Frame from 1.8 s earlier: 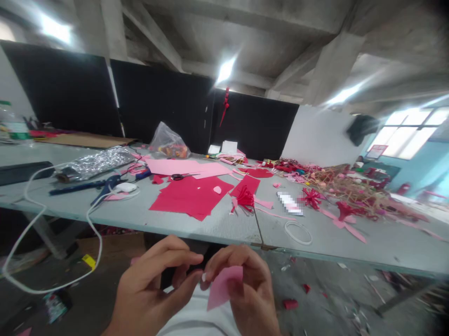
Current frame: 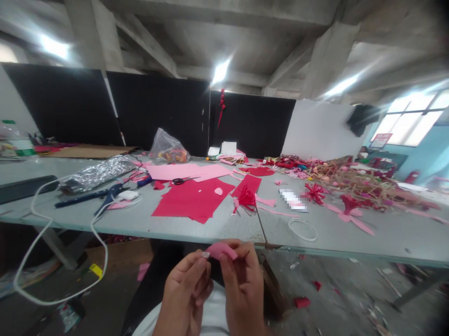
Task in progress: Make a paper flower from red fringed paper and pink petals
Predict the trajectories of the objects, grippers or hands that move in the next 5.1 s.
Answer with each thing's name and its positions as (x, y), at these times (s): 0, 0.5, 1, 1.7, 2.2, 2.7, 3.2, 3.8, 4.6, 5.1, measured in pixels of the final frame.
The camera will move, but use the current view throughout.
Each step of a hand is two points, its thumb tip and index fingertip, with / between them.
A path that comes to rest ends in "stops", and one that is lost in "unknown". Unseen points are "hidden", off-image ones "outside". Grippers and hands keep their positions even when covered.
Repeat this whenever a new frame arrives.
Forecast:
pink paper petal: (222, 250) (218, 253) (225, 247) (222, 252) (225, 252) (222, 256) (222, 258) (223, 256) (225, 259) (224, 262)
left hand: (207, 254)/(203, 267) (204, 250)/(207, 260) (211, 249)/(209, 244) (208, 248)/(212, 246) (211, 258)/(213, 255) (204, 255)/(207, 260) (204, 252)/(201, 267) (200, 252)/(198, 268) (203, 260)/(207, 258) (197, 265)/(207, 265)
right hand: (224, 255)/(226, 262) (219, 257)/(222, 266) (225, 249)/(225, 253) (219, 247)/(235, 238) (220, 250)/(237, 244) (216, 253)/(233, 249) (216, 254)/(233, 249) (219, 253)/(234, 247) (218, 256)/(231, 251) (216, 259)/(228, 256)

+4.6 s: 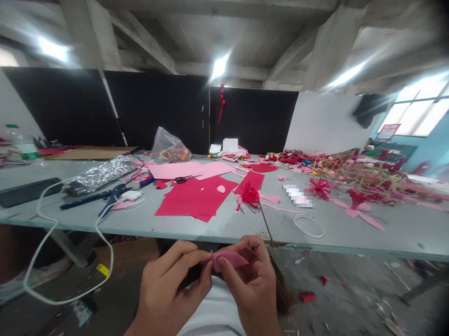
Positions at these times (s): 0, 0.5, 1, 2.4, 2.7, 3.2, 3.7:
pink paper petal: (229, 259) (228, 263) (228, 266) (239, 246) (234, 243) (217, 248) (195, 235)
left hand: (207, 261)/(210, 259) (201, 267)/(210, 266) (205, 261)/(202, 276) (170, 204)/(172, 201) (204, 245)/(210, 233) (211, 260)/(213, 262) (194, 229)/(192, 217)
right hand: (222, 257)/(235, 252) (220, 261)/(232, 257) (217, 268)/(232, 253) (229, 249)/(242, 238) (225, 250)/(238, 235) (220, 262)/(229, 239) (258, 199)/(258, 201)

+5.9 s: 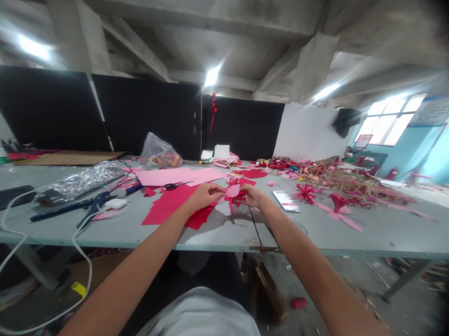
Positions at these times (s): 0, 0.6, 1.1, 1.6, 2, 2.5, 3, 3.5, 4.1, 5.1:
left hand: (225, 195)/(226, 193) (224, 194)/(224, 194) (220, 193)/(220, 195) (223, 193)/(224, 193) (223, 190)/(225, 188) (222, 187)/(215, 185) (221, 186)/(220, 185) (220, 186)/(222, 187) (219, 188)/(220, 188) (220, 193)/(222, 190)

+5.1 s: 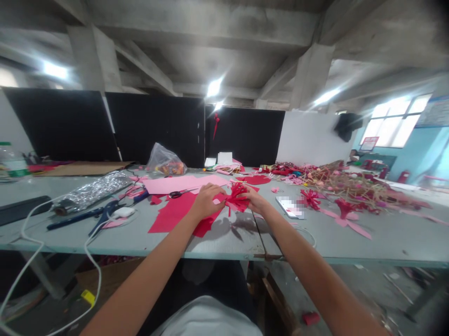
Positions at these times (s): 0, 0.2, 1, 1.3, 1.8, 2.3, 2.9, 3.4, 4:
red fringed paper flower: (238, 196) (238, 196) (237, 195) (238, 194) (239, 195) (238, 195) (236, 202) (236, 203) (238, 206)
left hand: (224, 200)/(226, 197) (224, 200)/(224, 199) (222, 199)/(221, 202) (225, 199)/(223, 201) (225, 199)/(227, 197) (227, 203)/(227, 203) (220, 206)/(224, 201) (213, 203)/(222, 199) (212, 201)/(222, 194)
right hand: (237, 198)/(235, 185) (237, 199)/(235, 185) (236, 199)/(235, 185) (236, 197)/(235, 186) (238, 197)/(237, 187) (240, 199)/(234, 184) (240, 205)/(229, 193) (239, 209)/(228, 191) (238, 194)/(233, 182)

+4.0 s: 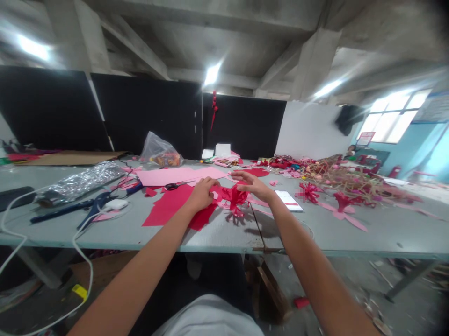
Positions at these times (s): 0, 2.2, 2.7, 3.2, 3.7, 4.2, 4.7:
thin white tape roll: (300, 231) (253, 254) (209, 267) (216, 269) (213, 272) (216, 270) (220, 271)
left hand: (209, 194)/(220, 187) (210, 318)/(225, 308) (205, 288)/(214, 269) (204, 286)/(213, 278) (199, 283)/(212, 276) (204, 288)/(211, 281) (200, 286)/(208, 287)
right hand: (237, 187)/(232, 174) (265, 291)/(250, 280) (217, 297)/(212, 291) (213, 297)/(217, 301) (212, 295)/(209, 297) (209, 294)/(206, 293) (212, 296)/(210, 296)

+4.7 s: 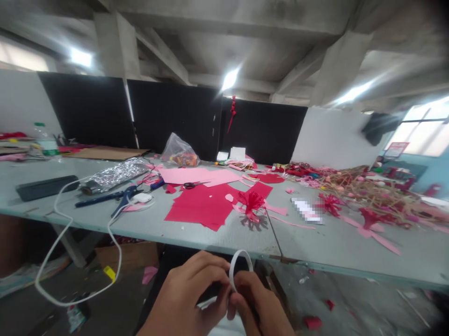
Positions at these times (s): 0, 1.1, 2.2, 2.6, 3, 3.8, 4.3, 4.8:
pink paper petal: (229, 197) (229, 197) (229, 197) (229, 197) (230, 197) (220, 205) (235, 257) (239, 249)
thin white tape roll: (241, 272) (250, 274) (265, 288) (293, 245) (305, 227) stops
small white tape piece: hidden hidden hidden (207, 236) hidden hidden (218, 263) (226, 256)
left hand: (223, 283)/(232, 285) (226, 281)/(238, 268) (249, 287)/(256, 295) (217, 233)/(217, 236) (231, 201)/(235, 184) (213, 198)/(205, 187) (220, 281)/(221, 269) (225, 255)/(222, 256)
right hand: (233, 294)/(230, 295) (237, 290)/(234, 296) (252, 285)/(246, 303) (292, 250)/(283, 255) (298, 227)/(295, 226) (304, 229)/(301, 228) (232, 246)/(228, 254) (239, 240)/(232, 243)

